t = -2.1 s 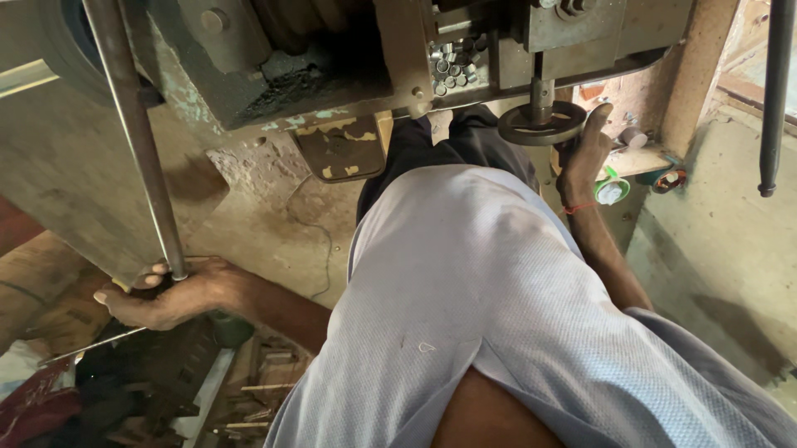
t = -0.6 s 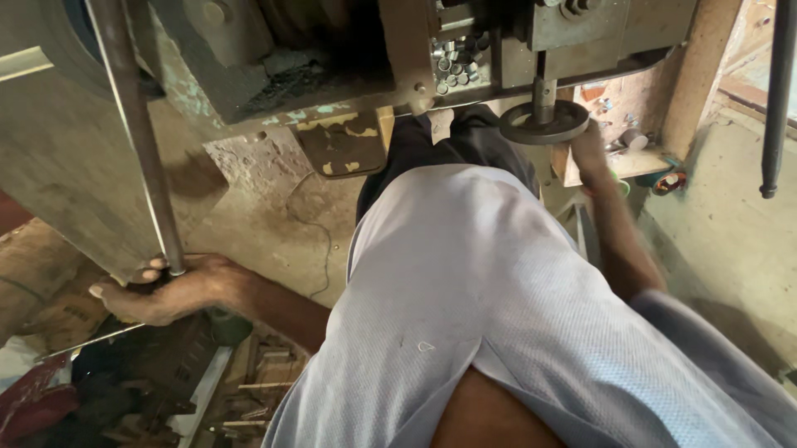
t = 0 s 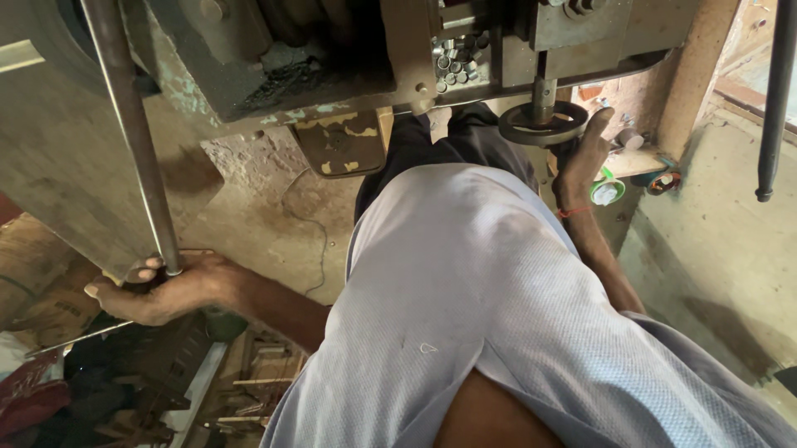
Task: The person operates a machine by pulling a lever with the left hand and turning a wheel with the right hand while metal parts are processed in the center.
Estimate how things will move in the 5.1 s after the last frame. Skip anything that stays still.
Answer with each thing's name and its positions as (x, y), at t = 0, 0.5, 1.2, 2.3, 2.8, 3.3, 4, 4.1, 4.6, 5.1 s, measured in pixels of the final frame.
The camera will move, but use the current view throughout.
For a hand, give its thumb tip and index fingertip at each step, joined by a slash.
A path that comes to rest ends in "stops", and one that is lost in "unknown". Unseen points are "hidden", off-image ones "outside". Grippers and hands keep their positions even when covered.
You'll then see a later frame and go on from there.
long steel lever with black knob: (135, 134) (144, 139) (157, 146) (139, 132) (143, 134) (130, 119) (122, 117) (123, 118) (124, 121) (130, 119)
left hand: (105, 302)/(96, 272) (119, 280)/(98, 275) (145, 273)/(122, 283) (109, 288)/(94, 275) (107, 298)/(101, 273) (107, 300)/(104, 274) (97, 297)/(78, 278) (96, 295)/(80, 276) (92, 300)/(89, 272) (94, 299)/(87, 278)
right hand: (612, 114)/(559, 118) (543, 133)/(528, 136) (521, 123)/(522, 118) (608, 112)/(556, 121) (513, 135)/(515, 136) (503, 147)/(506, 140) (524, 134)/(525, 122) (509, 142)/(508, 138) (597, 116)/(549, 126) (524, 133)/(513, 132)

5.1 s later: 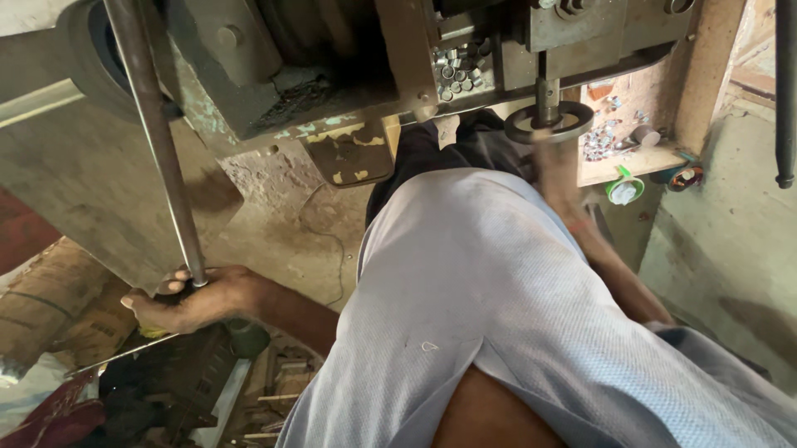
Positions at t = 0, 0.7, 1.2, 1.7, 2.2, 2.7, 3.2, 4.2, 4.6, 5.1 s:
long steel lever with black knob: (159, 142) (161, 144) (166, 146) (171, 144) (163, 136) (147, 120) (147, 113) (130, 114) stops
black metal handwheel: (549, 122) (540, 119) (546, 126) (550, 120) (546, 118) (541, 109) (531, 115) stops
left hand: (134, 310)/(127, 291) (184, 276)/(157, 296) (133, 302)/(124, 281) (137, 306)/(130, 285) (162, 287)/(134, 293) (149, 301)/(133, 283) (169, 280)/(145, 288) (113, 304)/(110, 280) stops
right hand: (537, 129)/(526, 128) (528, 130)/(518, 124) (544, 135)/(542, 127) (619, 108)/(563, 119) (618, 97)/(573, 128) (517, 130)/(517, 124) (515, 121)/(515, 129) (594, 102)/(546, 107) (602, 96)/(551, 104) (526, 128)/(524, 126)

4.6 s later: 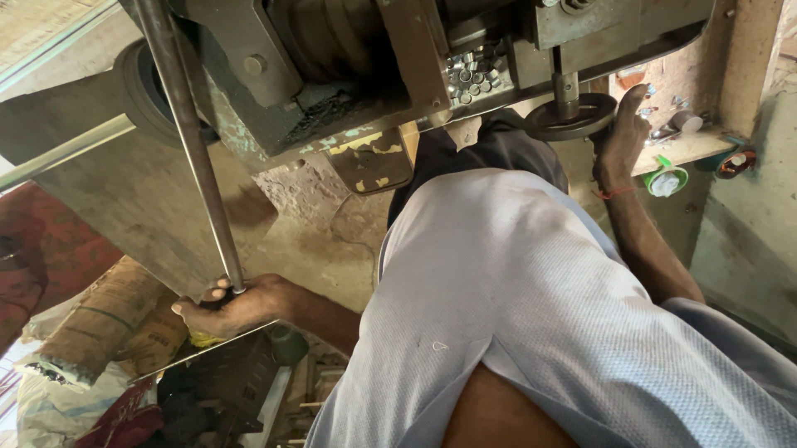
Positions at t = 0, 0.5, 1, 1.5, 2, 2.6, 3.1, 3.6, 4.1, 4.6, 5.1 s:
left hand: (179, 313)/(183, 293) (180, 310)/(181, 294) (215, 306)/(200, 299) (173, 311)/(186, 294) (178, 311)/(178, 291) (183, 313)/(179, 292) (186, 311)/(178, 293) (182, 313)/(181, 292) (179, 311)/(181, 293) (182, 315)/(177, 295) (179, 309)/(182, 294)
right hand: (646, 91)/(590, 103) (565, 130)/(563, 128) (562, 124)/(555, 113) (568, 121)/(562, 113) (642, 95)/(590, 100) (575, 124)/(565, 127) (554, 149)/(548, 157) (544, 145)/(537, 138) (579, 122)/(561, 121) (652, 96)/(592, 108) (566, 133)/(564, 127)

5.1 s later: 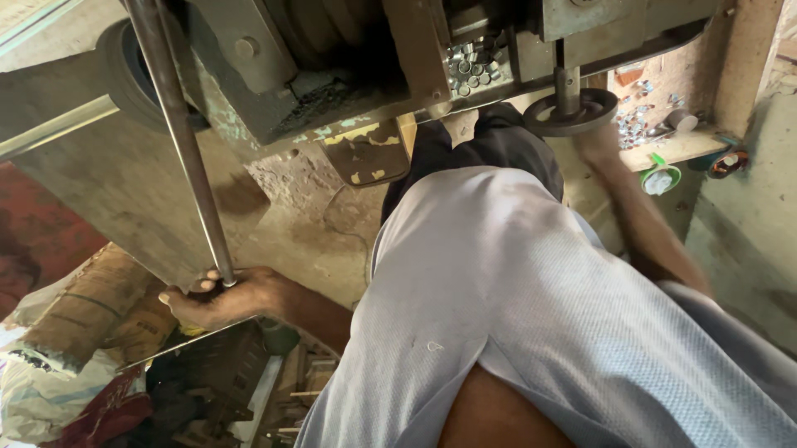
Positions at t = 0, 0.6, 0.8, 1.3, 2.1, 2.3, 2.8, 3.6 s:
left hand: (169, 302)/(172, 287) (178, 307)/(169, 289) (173, 306)/(166, 289) (165, 307)/(174, 289) (169, 305)/(176, 286) (173, 304)/(174, 288) (204, 288)/(181, 298) (173, 311)/(168, 289)
right hand: (564, 129)/(562, 123) (555, 133)/(555, 133) (568, 131)/(550, 135) (633, 108)/(586, 109) (545, 135)/(550, 131) (584, 126)/(578, 134) (536, 135)/(540, 138) (644, 97)/(589, 110)

